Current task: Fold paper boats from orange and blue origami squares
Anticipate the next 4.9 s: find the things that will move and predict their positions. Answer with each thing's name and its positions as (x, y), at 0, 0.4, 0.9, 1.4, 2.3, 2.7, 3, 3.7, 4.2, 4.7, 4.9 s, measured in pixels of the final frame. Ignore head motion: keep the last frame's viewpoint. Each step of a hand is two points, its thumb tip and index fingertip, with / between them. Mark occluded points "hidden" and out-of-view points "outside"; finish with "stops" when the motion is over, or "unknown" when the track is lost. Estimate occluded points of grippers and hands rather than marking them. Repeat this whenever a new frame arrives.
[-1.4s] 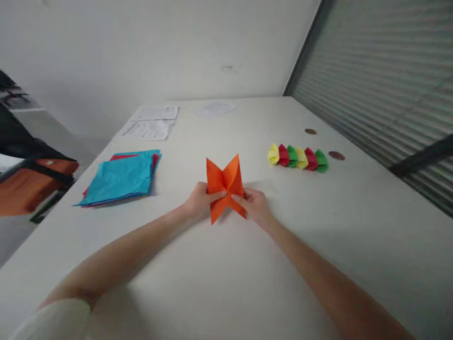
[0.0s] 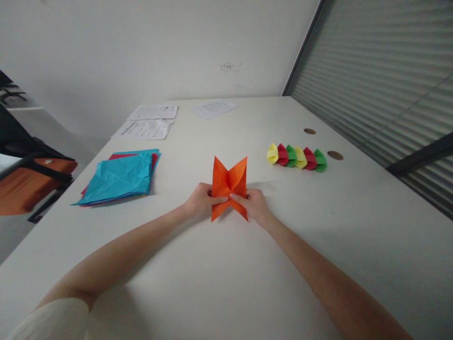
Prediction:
orange origami paper: (229, 189) (229, 189) (231, 187) (233, 185) (234, 188) (234, 190) (231, 192) (228, 197) (243, 176) (222, 168) (222, 171)
left hand: (230, 199)/(227, 197) (229, 198)/(226, 198) (229, 196)/(230, 193) (229, 197)/(229, 195) (232, 201)/(232, 194) (231, 201)/(231, 196) (230, 199)/(229, 199) (230, 199)/(228, 197) (230, 195)/(230, 184) (216, 178)/(214, 179) (214, 177)/(212, 175)
right hand: (229, 194)/(229, 197) (229, 194)/(229, 198) (231, 194)/(230, 194) (234, 192)/(233, 192) (230, 197)/(230, 193) (229, 200)/(229, 195) (227, 196)/(229, 198) (228, 200)/(230, 205) (243, 182)/(244, 181) (254, 178)/(255, 163) (245, 184)/(252, 165)

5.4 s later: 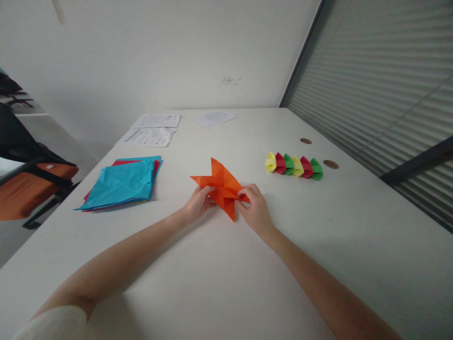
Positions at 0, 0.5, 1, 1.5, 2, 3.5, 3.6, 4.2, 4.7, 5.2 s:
orange origami paper: (223, 189) (222, 194) (218, 192) (218, 192) (223, 190) (227, 199) (228, 197) (224, 197) (220, 186) (222, 188)
left hand: (218, 187)/(220, 185) (226, 195)/(225, 190) (224, 196)/(222, 187) (224, 196)/(222, 190) (225, 199)/(225, 195) (228, 203)/(226, 199) (226, 197)/(228, 198) (219, 192)/(222, 188) (206, 180)/(217, 181) (217, 198)/(219, 179)
right hand: (238, 198)/(237, 199) (234, 204)/(230, 204) (232, 199)/(231, 199) (231, 198)/(233, 204) (235, 196)/(243, 181) (229, 202)/(228, 202) (231, 200)/(230, 200) (235, 196)/(243, 180) (229, 206)/(221, 202) (235, 201)/(229, 196)

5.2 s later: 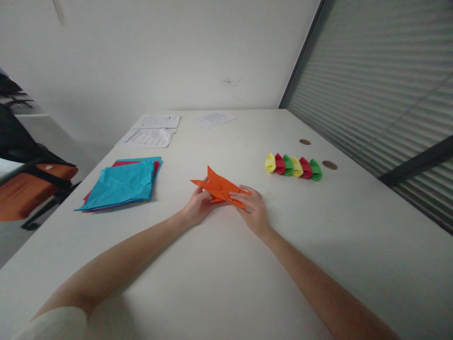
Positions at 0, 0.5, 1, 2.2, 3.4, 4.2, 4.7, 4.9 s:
orange origami paper: (222, 189) (223, 191) (230, 207) (231, 192) (230, 195) stops
left hand: (217, 198)/(219, 180) (221, 194)/(226, 189) (227, 216)/(236, 199) (218, 200)/(223, 198) (217, 204)/(216, 204) (217, 201)/(217, 201) (216, 202)/(218, 201) (217, 202)/(222, 200)
right hand: (235, 202)/(228, 197) (232, 206)/(224, 203) (240, 199)/(237, 189) (246, 204)/(240, 203) (251, 202)/(250, 205) (248, 201)/(246, 202) stops

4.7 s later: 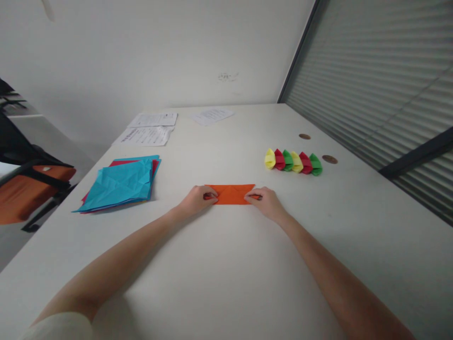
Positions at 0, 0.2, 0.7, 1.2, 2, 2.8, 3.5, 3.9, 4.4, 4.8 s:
orange origami paper: (231, 195) (231, 195) (231, 195) (231, 195) (232, 193) (228, 188) (224, 185) stops
left hand: (216, 200)/(218, 198) (216, 200)/(222, 198) (217, 199)/(219, 203) (217, 199)/(219, 203) (216, 203)/(218, 207) (233, 218)/(224, 198) (230, 212)/(219, 195) (229, 212)/(222, 194) stops
right hand: (245, 198)/(243, 198) (245, 198)/(244, 199) (246, 198)/(244, 200) (246, 197)/(245, 199) (246, 195)/(246, 197) (246, 197)/(240, 197) (228, 209)/(230, 191) stops

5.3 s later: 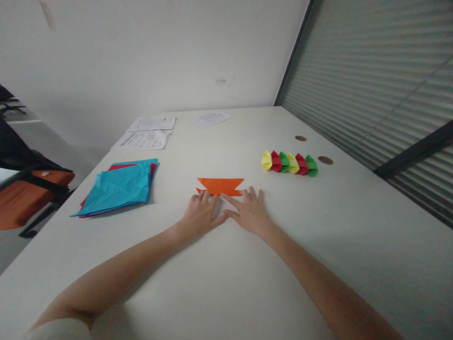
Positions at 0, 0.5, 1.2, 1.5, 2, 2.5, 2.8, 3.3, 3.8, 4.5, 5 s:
left hand: (227, 214)/(220, 197) (228, 214)/(217, 197) (221, 208)/(207, 201) (224, 211)/(223, 197) (223, 210)/(227, 199) (223, 214)/(232, 211) stops
right hand: (225, 211)/(225, 193) (227, 211)/(230, 192) (240, 199)/(240, 199) (229, 212)/(229, 209) (233, 206)/(227, 199) (233, 204)/(228, 206) (232, 203)/(232, 203) (231, 203)/(233, 204) stops

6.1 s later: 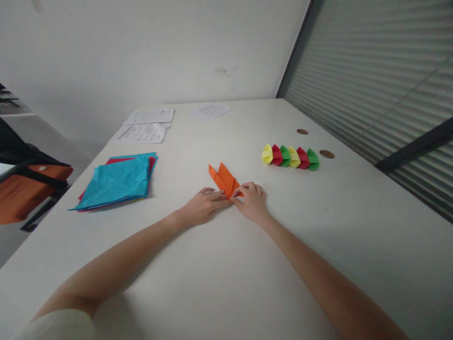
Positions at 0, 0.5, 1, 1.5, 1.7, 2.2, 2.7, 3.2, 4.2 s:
orange origami paper: (226, 182) (226, 183) (214, 190) stops
left hand: (216, 206)/(233, 203) (220, 209)/(232, 204) (227, 215)/(232, 211) (226, 213)/(233, 210) (226, 211)/(232, 209) stops
right hand: (233, 198)/(235, 197) (232, 197)/(235, 196) (235, 196)/(234, 195) (234, 197)/(233, 195) (234, 197)/(232, 197) (235, 203)/(232, 206) (233, 202)/(228, 202) (233, 202)/(230, 206) (233, 202)/(233, 205)

